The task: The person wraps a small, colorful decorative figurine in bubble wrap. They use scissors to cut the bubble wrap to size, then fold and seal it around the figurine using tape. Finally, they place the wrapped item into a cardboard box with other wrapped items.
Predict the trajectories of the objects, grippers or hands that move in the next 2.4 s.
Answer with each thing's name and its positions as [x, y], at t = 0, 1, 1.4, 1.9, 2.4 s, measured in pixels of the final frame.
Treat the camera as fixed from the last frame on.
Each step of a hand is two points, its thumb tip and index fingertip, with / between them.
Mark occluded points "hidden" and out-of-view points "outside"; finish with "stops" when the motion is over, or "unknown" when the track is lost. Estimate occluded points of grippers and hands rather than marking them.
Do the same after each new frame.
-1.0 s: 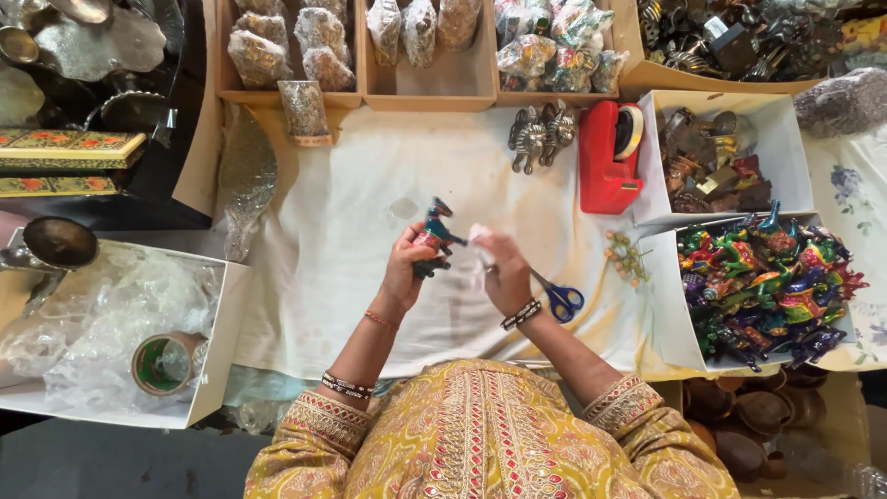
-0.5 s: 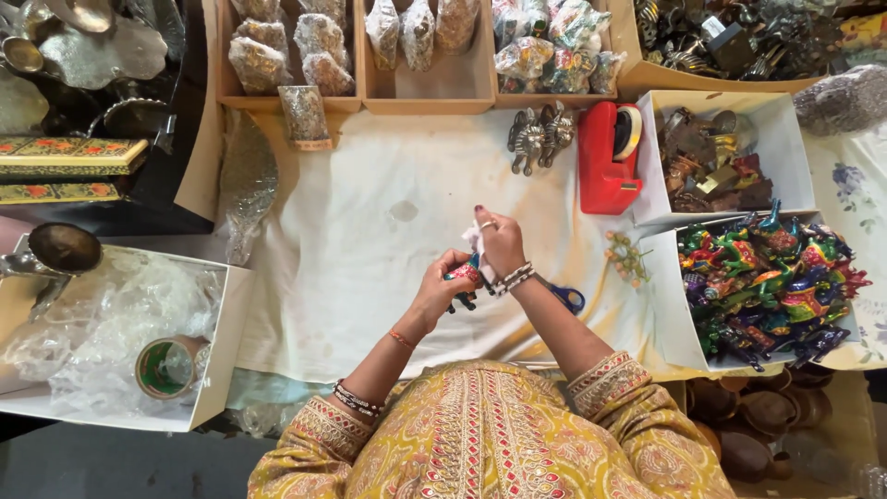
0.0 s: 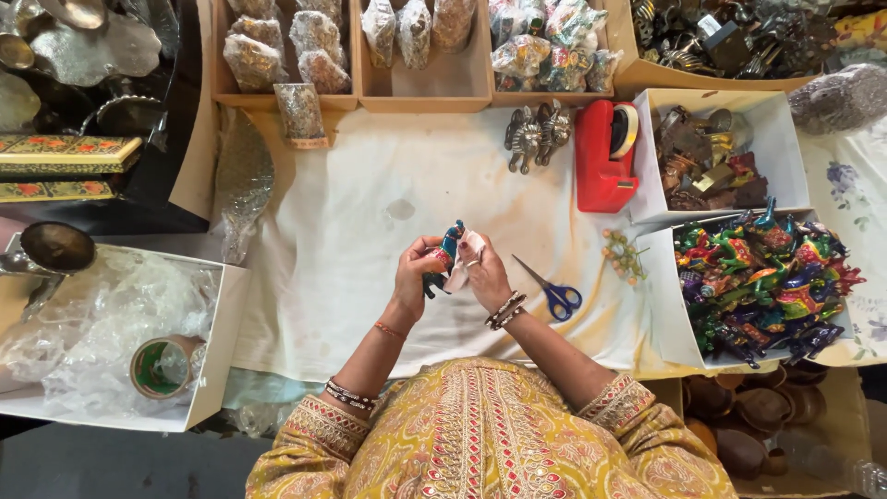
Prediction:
colorful teal animal figurine: [442, 258] [442, 240] [453, 250] [454, 243] [453, 251]
small pale pink cloth: [463, 261] [461, 257] [485, 261] [444, 257] [476, 242]
left hand: [439, 264]/[446, 243] [421, 234]/[437, 215] [425, 234]/[442, 228] [430, 236]/[458, 241] [420, 230]/[438, 229]
right hand: [464, 242]/[461, 237] [443, 269]/[460, 231] [480, 244]/[468, 233] [436, 261]/[440, 236] [475, 221]/[467, 224]

